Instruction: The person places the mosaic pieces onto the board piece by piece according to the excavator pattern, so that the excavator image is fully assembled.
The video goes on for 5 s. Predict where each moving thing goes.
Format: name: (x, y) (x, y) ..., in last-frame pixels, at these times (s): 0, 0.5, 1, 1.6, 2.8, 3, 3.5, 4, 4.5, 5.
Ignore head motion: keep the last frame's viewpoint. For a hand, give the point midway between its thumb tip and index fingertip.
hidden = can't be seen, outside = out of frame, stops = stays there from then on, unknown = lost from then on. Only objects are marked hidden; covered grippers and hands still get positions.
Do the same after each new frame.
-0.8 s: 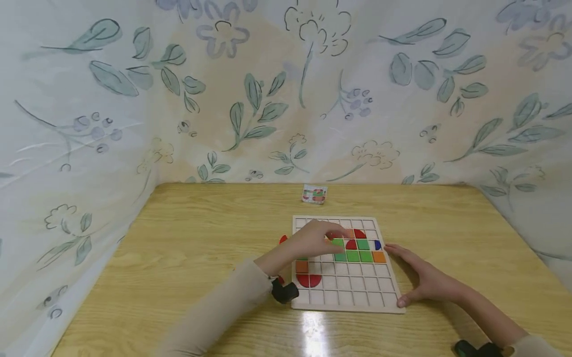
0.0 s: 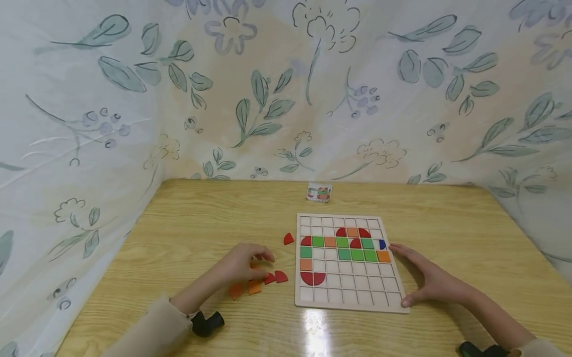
red quarter-circle tile: (269, 279) (268, 277) (269, 261) (268, 260) (316, 262) (334, 265) (347, 267) stops
left hand: (273, 271) (276, 281) (274, 265) (274, 264) (326, 264) (344, 266) (355, 269) (355, 269) (315, 254) (296, 235)

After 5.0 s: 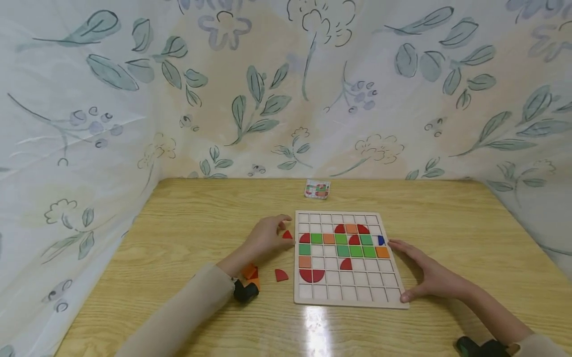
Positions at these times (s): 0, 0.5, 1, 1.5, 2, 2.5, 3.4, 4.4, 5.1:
red quarter-circle tile: (287, 235) (284, 237) (282, 239) (281, 243) (300, 247) (346, 277) stops
left hand: (295, 232) (293, 235) (292, 236) (289, 241) (308, 246) (354, 279) (358, 272) (298, 243) (257, 270)

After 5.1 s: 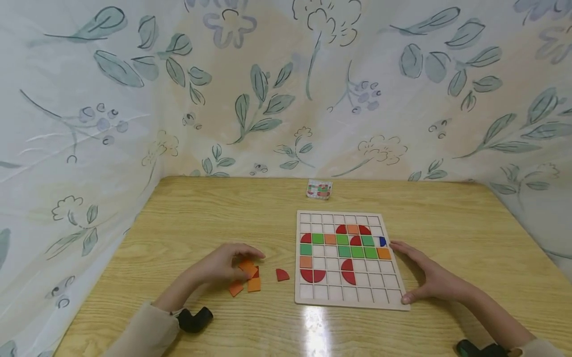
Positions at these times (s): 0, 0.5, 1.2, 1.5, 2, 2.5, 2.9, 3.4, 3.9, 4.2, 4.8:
orange square tile: (250, 269) (250, 267) (264, 255) (300, 258) (354, 261) (360, 264) stops
left hand: (259, 269) (256, 273) (273, 257) (308, 260) (364, 264) (368, 268) (368, 268) (340, 257) (273, 247) (263, 253) (255, 267)

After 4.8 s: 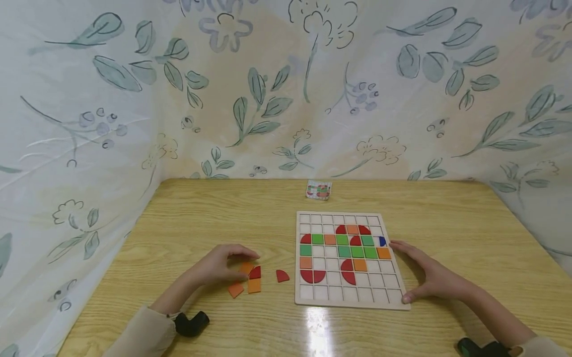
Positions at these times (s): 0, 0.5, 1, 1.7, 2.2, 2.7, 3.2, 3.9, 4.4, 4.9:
orange square tile: (247, 267) (247, 267) (246, 269) (287, 252) (353, 255) (373, 263) stops
left hand: (255, 269) (255, 269) (253, 269) (295, 253) (362, 259) (383, 267) (383, 268) (332, 254) (291, 272) (288, 279)

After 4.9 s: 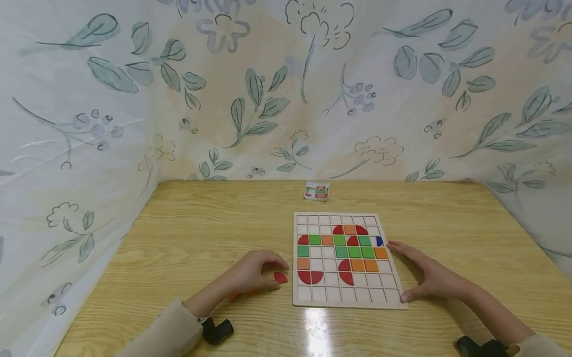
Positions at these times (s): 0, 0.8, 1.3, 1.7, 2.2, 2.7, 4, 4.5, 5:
red quarter-circle tile: (280, 277) (280, 277) (294, 272) (326, 261) (368, 262) (374, 265) (384, 266) stops
left hand: (286, 281) (286, 279) (300, 276) (331, 266) (374, 266) (382, 269) (371, 256) (310, 245) (259, 266)

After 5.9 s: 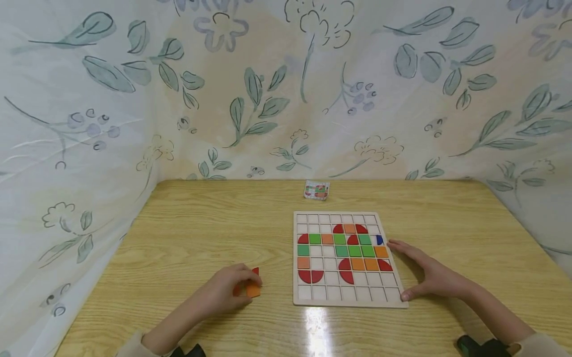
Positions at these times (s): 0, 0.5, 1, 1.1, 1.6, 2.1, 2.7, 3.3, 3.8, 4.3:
orange square tile: (253, 290) (253, 291) (294, 279) (309, 277) (356, 274) (361, 277) stops
left hand: (258, 296) (259, 295) (302, 281) (316, 280) (365, 278) (371, 281) (319, 274) (247, 291) (243, 293) (242, 295)

